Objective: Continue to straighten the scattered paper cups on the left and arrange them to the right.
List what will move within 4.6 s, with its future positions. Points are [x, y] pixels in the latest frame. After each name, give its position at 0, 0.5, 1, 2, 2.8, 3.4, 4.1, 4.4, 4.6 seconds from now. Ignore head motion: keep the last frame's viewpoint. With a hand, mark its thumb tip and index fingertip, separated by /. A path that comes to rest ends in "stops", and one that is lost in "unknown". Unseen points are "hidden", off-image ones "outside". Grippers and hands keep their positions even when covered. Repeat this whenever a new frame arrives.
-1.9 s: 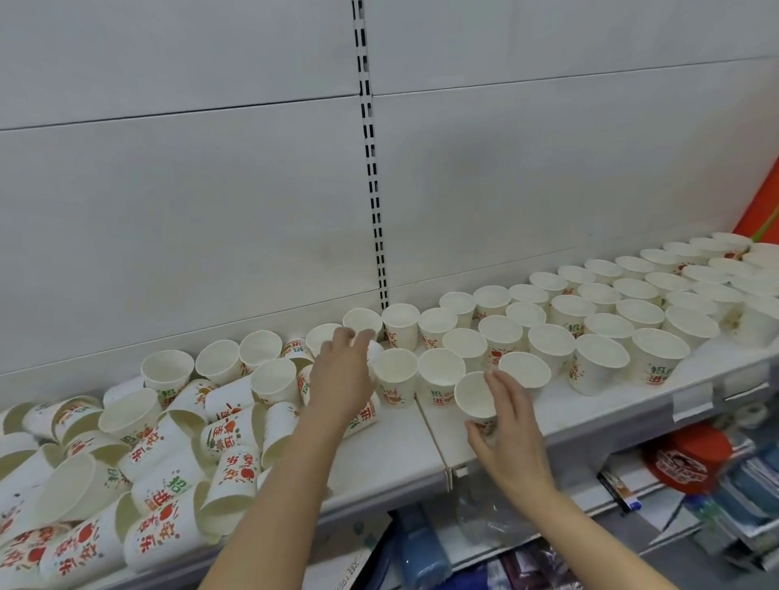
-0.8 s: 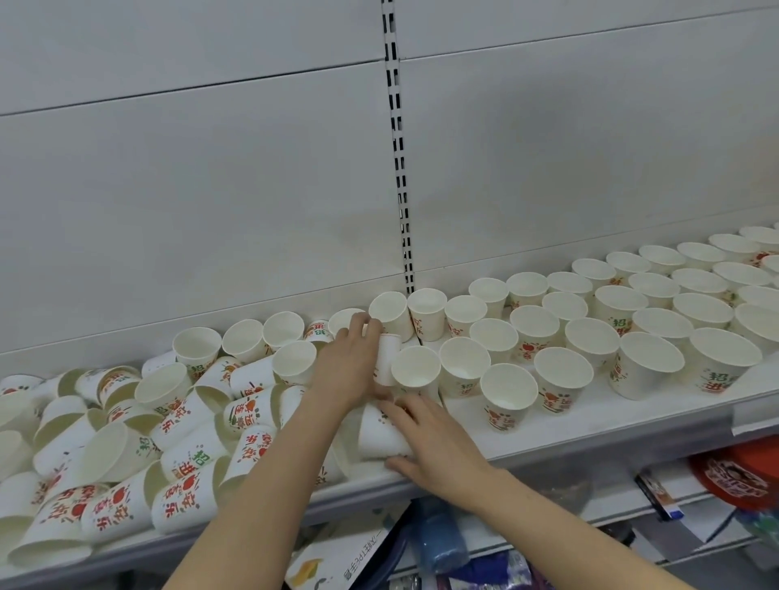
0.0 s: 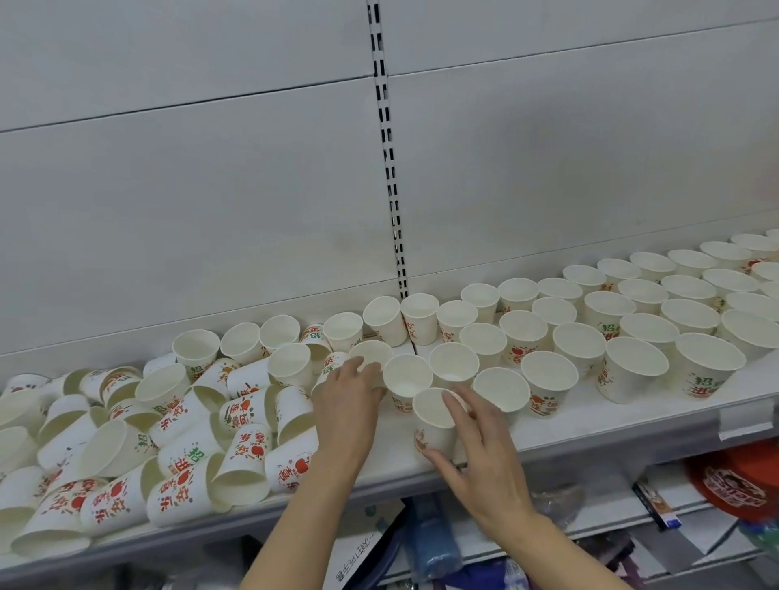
white printed paper cup: [331, 369] [339, 382] [331, 367] [315, 374] stops
white printed paper cup: [292, 462] [292, 462] [292, 462] [308, 445] [362, 412] [366, 425] stops
white printed paper cup: [295, 414] [295, 414] [295, 414] [295, 407] [312, 426] [312, 426] [312, 426] [312, 426] [335, 423]
white printed paper cup: [291, 365] [291, 365] [291, 365] [291, 365] [294, 360] [312, 356] [322, 346] [313, 344] [313, 344]
left hand: [379, 393]/[375, 375] [320, 393]/[335, 365] [311, 343]/[314, 349] [309, 404]/[304, 389] [290, 377]/[294, 363] [316, 428]/[305, 371] [319, 442]/[297, 396] [310, 467]/[268, 382] [342, 442]/[300, 369]
right hand: [428, 442]/[447, 392] [423, 400]/[422, 367] [396, 322]/[381, 314] [305, 457]/[314, 462] [355, 428]/[353, 410] [312, 340]/[315, 335] [326, 323]/[325, 309] [310, 406]/[329, 369] [347, 448]/[368, 396]

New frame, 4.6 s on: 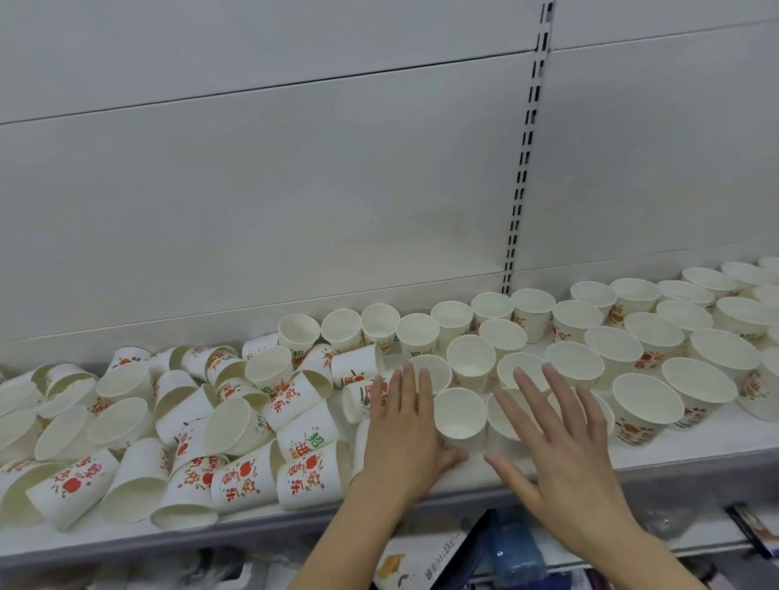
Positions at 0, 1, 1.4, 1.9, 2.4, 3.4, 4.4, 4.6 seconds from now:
white printed paper cup: [363, 448] [388, 446] [419, 444] [409, 438] stops
white printed paper cup: [362, 398] [367, 404] [370, 408] [386, 391] stops
white printed paper cup: [357, 365] [357, 365] [357, 365] [357, 365] [354, 367] [369, 363] stops
white printed paper cup: hidden [327, 482] [327, 482] [327, 482] [327, 482] [361, 445] [355, 454] [350, 456]
white printed paper cup: hidden hidden hidden hidden hidden [299, 427] [329, 405] [326, 404]
left hand: [467, 439]/[418, 360] [367, 408]/[379, 374] [366, 397]/[385, 385] [381, 400]/[377, 395] [355, 424]/[352, 388] [363, 480]/[336, 397] [320, 447]/[317, 408] [285, 525]/[294, 461]
right hand: [492, 447]/[502, 393] [402, 481]/[400, 458] [436, 426]/[424, 413] [408, 448]/[412, 424] [375, 348]/[379, 352] [365, 358]/[366, 359] [351, 482]/[350, 473] [351, 480]/[351, 471]

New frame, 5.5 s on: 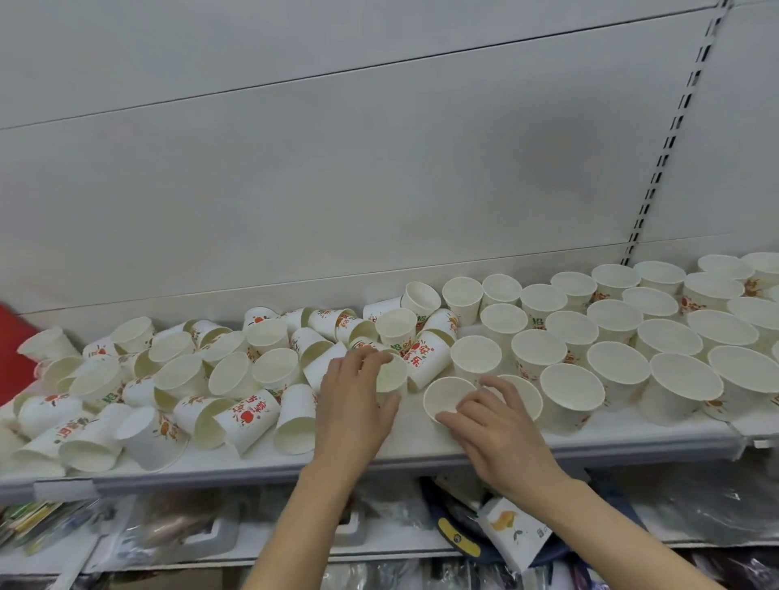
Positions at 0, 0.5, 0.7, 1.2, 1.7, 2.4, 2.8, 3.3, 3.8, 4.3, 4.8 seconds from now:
white printed paper cup: [389, 375] [409, 395] [399, 399] stops
white printed paper cup: [426, 359] [426, 359] [429, 353] [425, 359] [419, 342] [409, 341] [409, 341] [409, 341] hidden hidden hidden
white printed paper cup: [396, 327] [396, 327] [396, 327] [396, 327] [396, 327] [396, 324] [413, 328] stops
white printed paper cup: hidden hidden hidden hidden hidden [380, 367] [380, 367] [380, 367] [382, 364] [382, 346] [381, 350]
left hand: [393, 392]/[389, 356] [436, 421]/[422, 397] [427, 347]/[436, 322] [427, 357]/[431, 340] [422, 354]/[419, 350] [390, 328]/[395, 315] [411, 317]/[416, 318] [385, 310]/[390, 306] [394, 334]/[383, 328] [357, 327]/[366, 324] [334, 397]/[366, 380]
right hand: [464, 425]/[447, 415] [455, 417]/[451, 406] [456, 372]/[454, 361] [448, 335]/[446, 318] [437, 335]/[438, 311] [456, 326]/[456, 326] [434, 304]/[434, 297] [408, 338]/[416, 316] [405, 324]/[420, 304] [366, 400]/[383, 373] [351, 490]/[339, 414]

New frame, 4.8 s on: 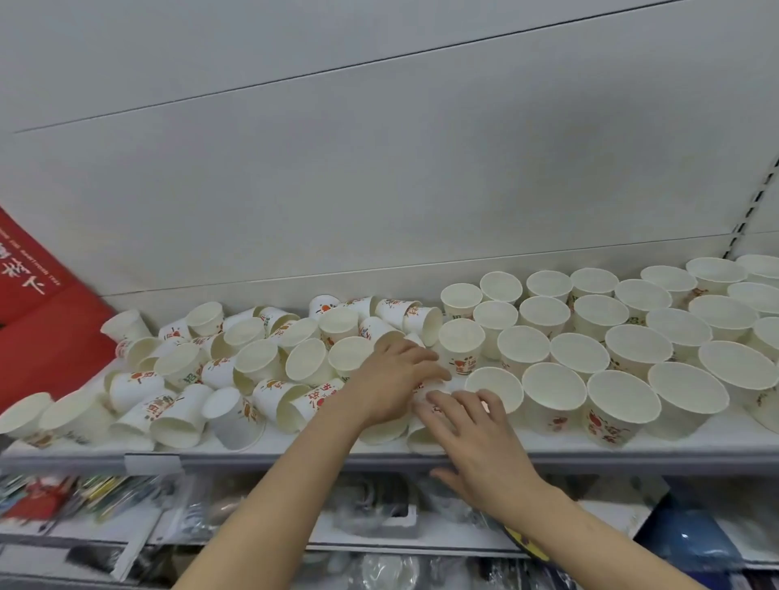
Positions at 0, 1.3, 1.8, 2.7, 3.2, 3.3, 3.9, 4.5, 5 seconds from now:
white printed paper cup: [428, 432] [446, 400] [454, 410] stops
white printed paper cup: [428, 392] [423, 367] [423, 367] [423, 367] [423, 367] [423, 367] [423, 367] [423, 367] hidden
white printed paper cup: hidden [382, 309] [389, 305] [399, 301] [382, 305] stops
white printed paper cup: hidden [421, 314] [421, 314] [434, 278] [426, 290] [427, 298] [461, 298] stops
white printed paper cup: hidden [409, 350] [409, 350] [409, 350] [409, 350] [409, 350] [403, 362] [406, 329] [412, 334]
left hand: [413, 387]/[446, 371] [380, 340]/[386, 310] [401, 321]/[419, 296] [404, 318]/[389, 284] [375, 317]/[374, 298] [375, 323]/[373, 310] [355, 310]/[360, 309] [347, 321]/[346, 313] [358, 370]/[359, 360]
right hand: [437, 481]/[423, 404] [408, 409]/[427, 371] [440, 304]/[444, 314] [427, 278]/[425, 272] [419, 299]/[419, 299] [422, 301]/[419, 303] [400, 323]/[411, 326] [403, 321]/[408, 328] [368, 351]/[374, 342]

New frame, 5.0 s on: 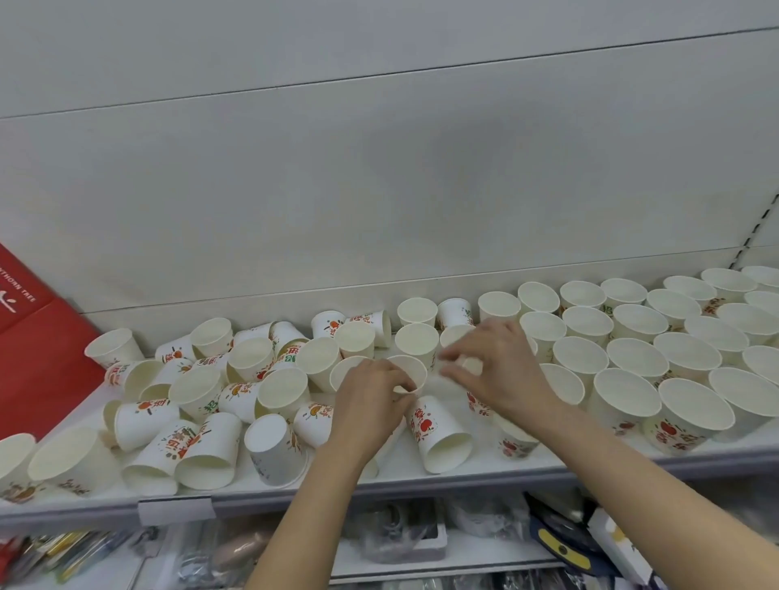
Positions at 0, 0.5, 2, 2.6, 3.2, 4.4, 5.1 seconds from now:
white printed paper cup: [378, 435] [377, 435] [353, 410] [331, 414] stops
white printed paper cup: [274, 448] [274, 448] [274, 448] [288, 440] [264, 455] [281, 443] [281, 443]
white printed paper cup: [211, 450] [211, 450] [211, 450] [211, 450] [211, 453] [228, 453] [228, 453]
left hand: [417, 388]/[415, 377] [363, 440]/[370, 423] [355, 437]/[343, 434] [287, 450]/[288, 397] [219, 483]/[205, 440] [329, 325]/[319, 309] [324, 334]/[326, 331]
right hand: [440, 368]/[442, 358] [459, 408]/[457, 411] [356, 436]/[359, 419] [306, 446]/[309, 439] [274, 463]/[270, 453] [377, 310]/[389, 318] [375, 312]/[379, 318]

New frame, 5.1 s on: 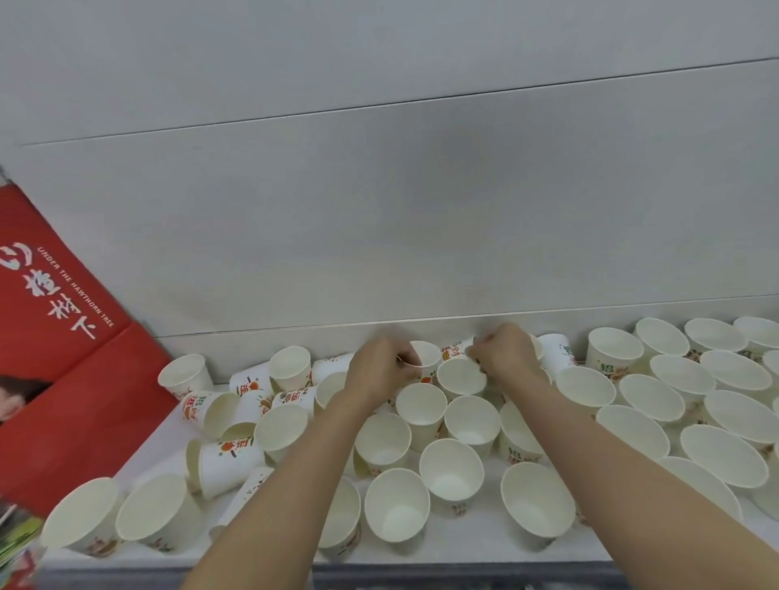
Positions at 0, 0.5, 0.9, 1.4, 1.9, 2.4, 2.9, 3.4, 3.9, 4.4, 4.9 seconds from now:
white printed paper cup: [463, 350] [485, 342] [487, 349] [487, 349] [487, 349] [487, 349] [487, 349] hidden hidden hidden hidden
white printed paper cup: hidden [372, 370] [372, 370] [376, 379] [373, 359] [357, 362] [352, 364] [352, 364] [352, 364] hidden hidden
white printed paper cup: hidden [381, 395] [379, 398] [383, 402] [385, 402] [403, 385] hidden hidden hidden hidden hidden
white printed paper cup: hidden [342, 398] [326, 399] [302, 399] stops
white printed paper cup: [334, 445] [334, 445] [334, 445] [334, 445] [334, 445] [334, 445] [334, 445] [344, 424] [356, 407] [359, 413] [359, 413]
white printed paper cup: hidden hidden hidden hidden [268, 441] [268, 441] [268, 441] [279, 439] [299, 438] stops
left hand: [417, 371]/[419, 368] [333, 388]/[335, 383] [313, 376]/[324, 378] [365, 380]/[393, 368] [372, 374]/[381, 332] [359, 368]/[358, 347] [292, 407]/[292, 395] [295, 454]/[282, 452] [281, 404]/[287, 398] [293, 419]/[295, 384] [286, 419]/[291, 377]
right hand: [472, 347]/[477, 355] [488, 357]/[493, 365] [393, 374]/[391, 377] [378, 385]/[378, 384] [376, 389]/[380, 383] [422, 361]/[410, 358] [329, 426]/[363, 408] [347, 400]/[358, 403] [356, 399]/[366, 408] [332, 348]/[345, 346] [335, 346]/[359, 337]

